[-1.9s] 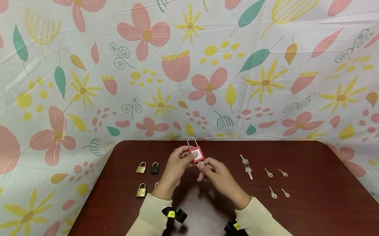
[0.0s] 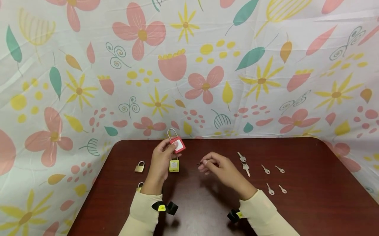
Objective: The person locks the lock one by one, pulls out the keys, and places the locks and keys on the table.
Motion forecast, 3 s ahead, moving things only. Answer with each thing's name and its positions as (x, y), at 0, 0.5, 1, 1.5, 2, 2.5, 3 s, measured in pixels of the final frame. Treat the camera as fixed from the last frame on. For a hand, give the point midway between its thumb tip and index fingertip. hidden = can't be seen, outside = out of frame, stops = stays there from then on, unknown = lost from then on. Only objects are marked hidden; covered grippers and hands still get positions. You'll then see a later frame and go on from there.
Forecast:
red padlock: (178, 145) (176, 155) (175, 175) (176, 188) (177, 192) stops
silver keys for the red padlock: (201, 164) (219, 160) (230, 169) (241, 179) (246, 186) (248, 192) (249, 192)
left hand: (183, 141) (181, 151) (181, 170) (182, 185) (183, 189) (181, 192) (181, 193)
right hand: (208, 163) (226, 163) (237, 171) (247, 180) (252, 189) (253, 193) (254, 195)

